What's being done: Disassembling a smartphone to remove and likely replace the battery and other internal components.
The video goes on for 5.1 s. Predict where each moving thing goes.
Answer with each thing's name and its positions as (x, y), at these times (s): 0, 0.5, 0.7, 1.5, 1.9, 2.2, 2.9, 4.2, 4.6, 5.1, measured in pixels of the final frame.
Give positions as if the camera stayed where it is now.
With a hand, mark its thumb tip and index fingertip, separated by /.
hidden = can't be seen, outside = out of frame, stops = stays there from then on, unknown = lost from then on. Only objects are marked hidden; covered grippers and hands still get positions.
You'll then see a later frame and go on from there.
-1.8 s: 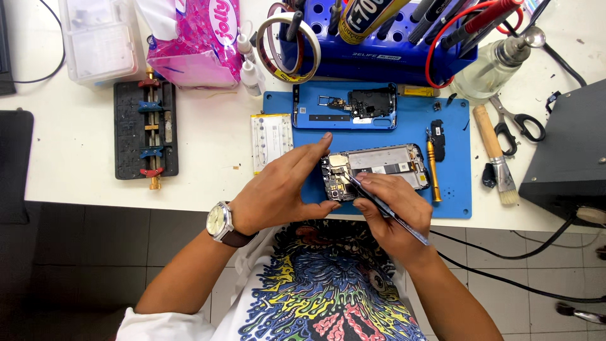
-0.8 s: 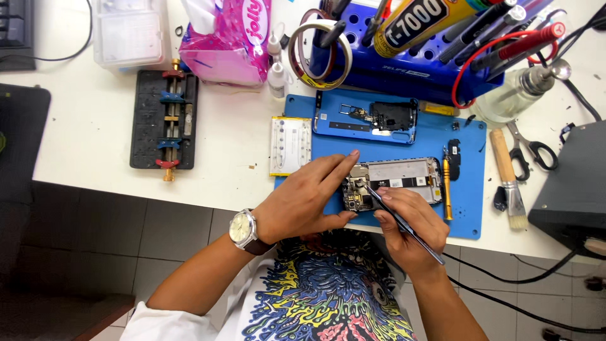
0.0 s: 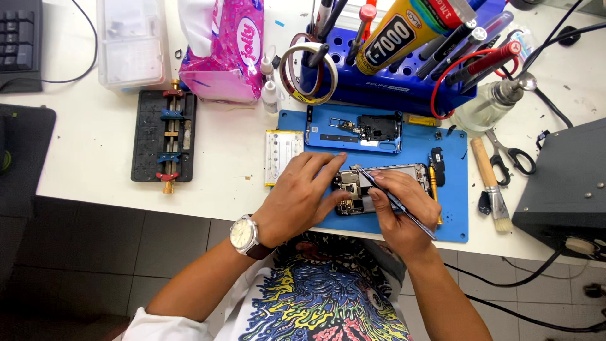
blue metal tweezers: (394, 201) (395, 197) (399, 197) (408, 203) (404, 224) (400, 223) (401, 208) (398, 199) stops
left hand: (347, 194)/(346, 155) (342, 158)/(347, 155) (336, 143)/(341, 138) (343, 199)/(343, 160) (345, 218)/(350, 173) (343, 214)/(350, 171) (345, 218)/(343, 171) (344, 217)/(345, 161) (344, 219)/(345, 159) (344, 219)/(346, 165)
right hand: (371, 189)/(373, 180) (369, 182)/(373, 173) (374, 181)/(377, 174) (383, 191)/(385, 182) (375, 212)/(375, 207) (371, 210)/(372, 205) (383, 191)/(382, 185) (379, 184)/(378, 182) stops

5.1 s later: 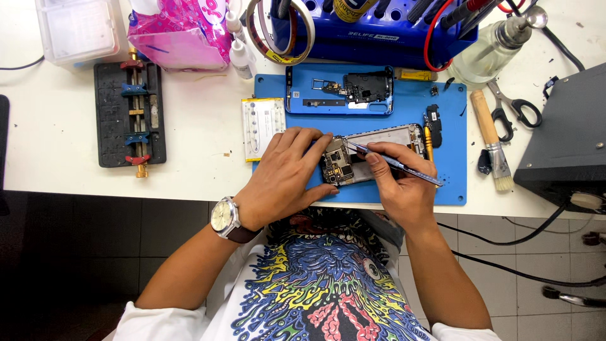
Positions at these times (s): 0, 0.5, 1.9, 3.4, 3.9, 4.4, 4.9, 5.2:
blue metal tweezers: (393, 163) (402, 167) (374, 184) stops
left hand: (333, 191)/(332, 133) (324, 156)/(333, 134) (312, 149)/(316, 131) (309, 147)/(312, 156) (316, 143)/(316, 151) (311, 139)/(320, 140) stops
right hand: (369, 152)/(367, 150) (380, 156)/(377, 151) (339, 179)/(358, 151) (334, 188)/(350, 165) (337, 184)/(353, 161) (337, 187)/(359, 163) stops

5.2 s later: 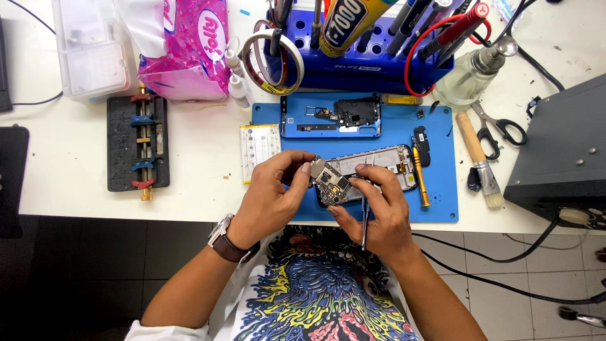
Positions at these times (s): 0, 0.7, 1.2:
blue metal tweezers: (365, 205) (367, 203) (364, 172)
phone motherboard: (329, 181) (330, 179) (331, 133)
left hand: (304, 163)/(314, 157) (305, 163)/(315, 155) (300, 173)/(298, 152)
right hand: (333, 205)/(352, 182) (333, 201)/(354, 180) (335, 157)/(357, 138)

